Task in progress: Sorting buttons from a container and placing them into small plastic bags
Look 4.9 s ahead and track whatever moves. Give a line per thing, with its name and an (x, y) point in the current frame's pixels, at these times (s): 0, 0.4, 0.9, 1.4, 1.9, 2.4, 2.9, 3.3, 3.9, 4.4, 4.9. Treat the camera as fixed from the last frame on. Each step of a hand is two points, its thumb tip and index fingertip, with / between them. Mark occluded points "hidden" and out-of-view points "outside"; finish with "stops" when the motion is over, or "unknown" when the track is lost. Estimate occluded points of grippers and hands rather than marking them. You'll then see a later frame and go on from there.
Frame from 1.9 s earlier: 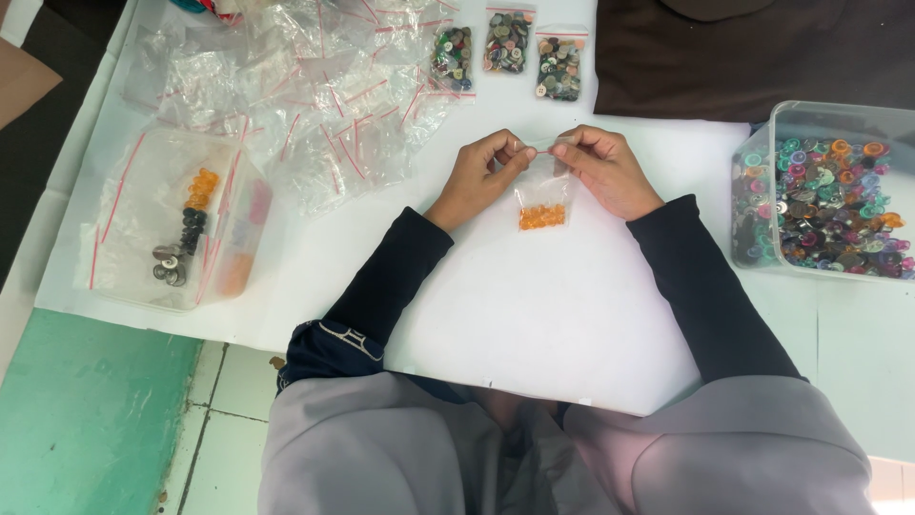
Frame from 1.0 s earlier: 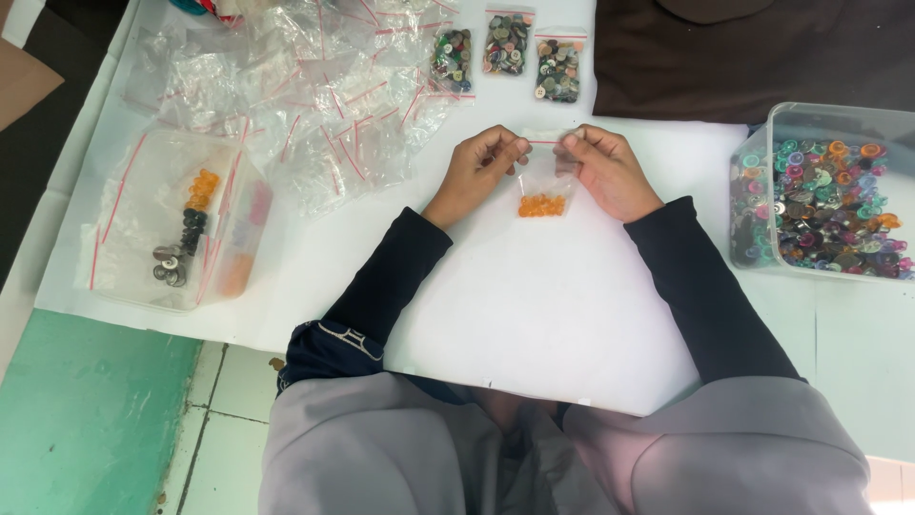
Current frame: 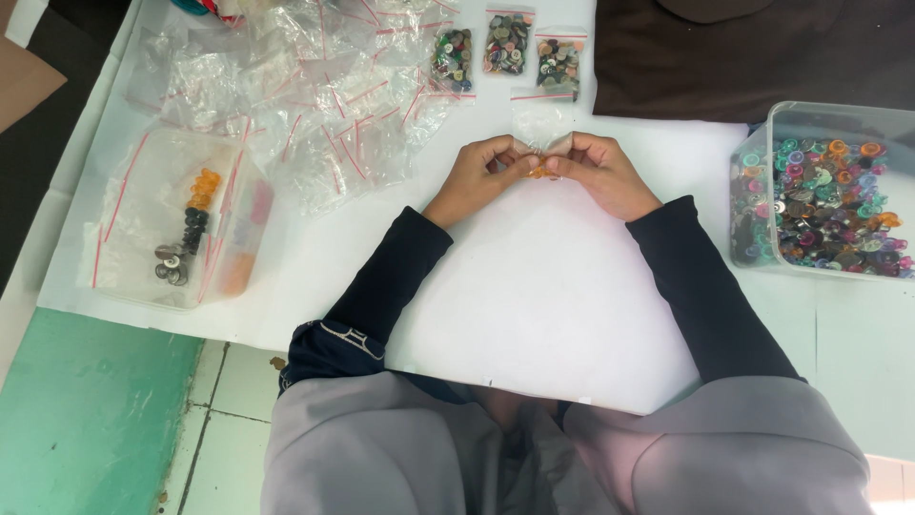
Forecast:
small zip bag of orange buttons: (543, 139) (542, 146) (488, 180) (245, 205) (112, 256) (148, 264) (166, 259) (178, 258) stops
left hand: (537, 161)/(534, 161) (533, 172)/(521, 170) (473, 212)/(466, 210) (225, 240)/(203, 229) (46, 281)/(51, 289) (60, 285)/(43, 276) (62, 282)/(47, 277) (85, 265)/(59, 256) (384, 236)/(371, 219) (484, 222)/(482, 208) (602, 218)/(602, 208)
right hand: (542, 164)/(541, 164) (537, 168)/(535, 166) (483, 215)/(481, 205) (235, 220)/(237, 205) (107, 252)/(110, 256) (151, 246)/(153, 246) (155, 248)/(149, 239) (112, 226)/(111, 213) (379, 219)/(368, 206) (492, 213)/(488, 200) (615, 219)/(617, 204)

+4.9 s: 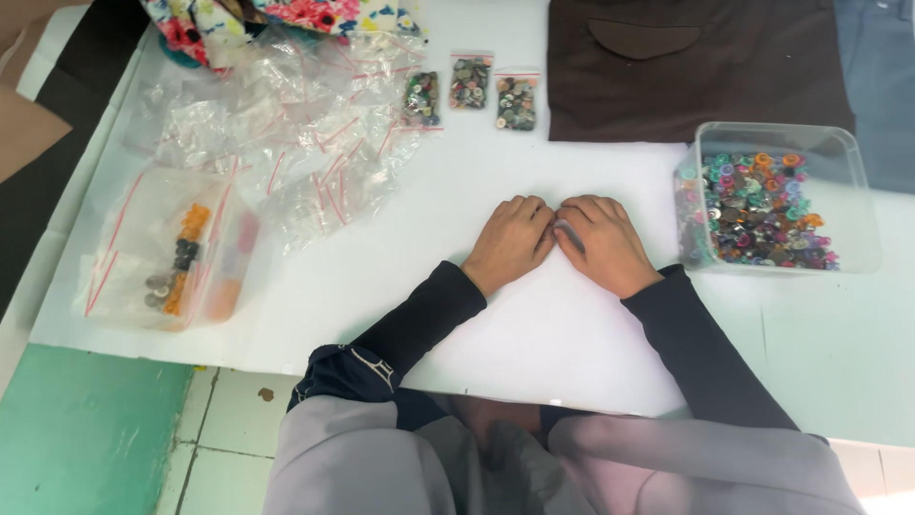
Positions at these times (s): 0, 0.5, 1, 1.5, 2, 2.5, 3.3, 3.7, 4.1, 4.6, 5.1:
left hand: (548, 232)/(548, 222) (723, 206)/(736, 185) (715, 206)/(740, 158) (701, 203)/(725, 181) (729, 183)/(748, 157) (727, 190)/(743, 168) (730, 207)/(751, 161) (736, 180)/(733, 184) (741, 166)/(746, 168) (769, 178)/(778, 153) (757, 163)/(760, 158)
right hand: (559, 231)/(560, 218) (731, 204)/(759, 166) (714, 224)/(729, 173) (735, 218)/(742, 180) (775, 185)/(791, 161) (774, 182)/(770, 161) (798, 188)/(779, 150) (755, 201)/(756, 180) (784, 167)/(776, 164) (805, 155)/(793, 159) (756, 204)/(752, 195)

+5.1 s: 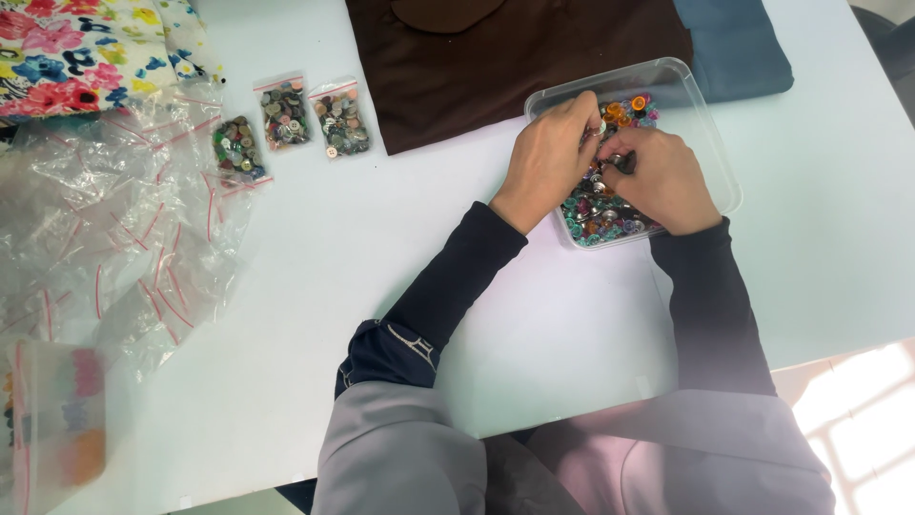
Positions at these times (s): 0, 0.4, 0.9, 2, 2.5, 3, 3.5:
small white button: (590, 133) (555, 140) (509, 148) hidden (425, 200) stops
small white button: hidden hidden (579, 155) (463, 192) (452, 187) stops
left hand: (588, 134)/(585, 132) (594, 131)/(597, 127) (521, 144)/(509, 149) (441, 205)/(426, 204) (431, 206)/(427, 202) (430, 200)/(427, 197) (429, 202)/(426, 195)
right hand: (609, 171)/(602, 162) (624, 126)/(624, 89) (578, 149)/(582, 171) (464, 192)/(467, 191) (455, 192)/(452, 188) stops

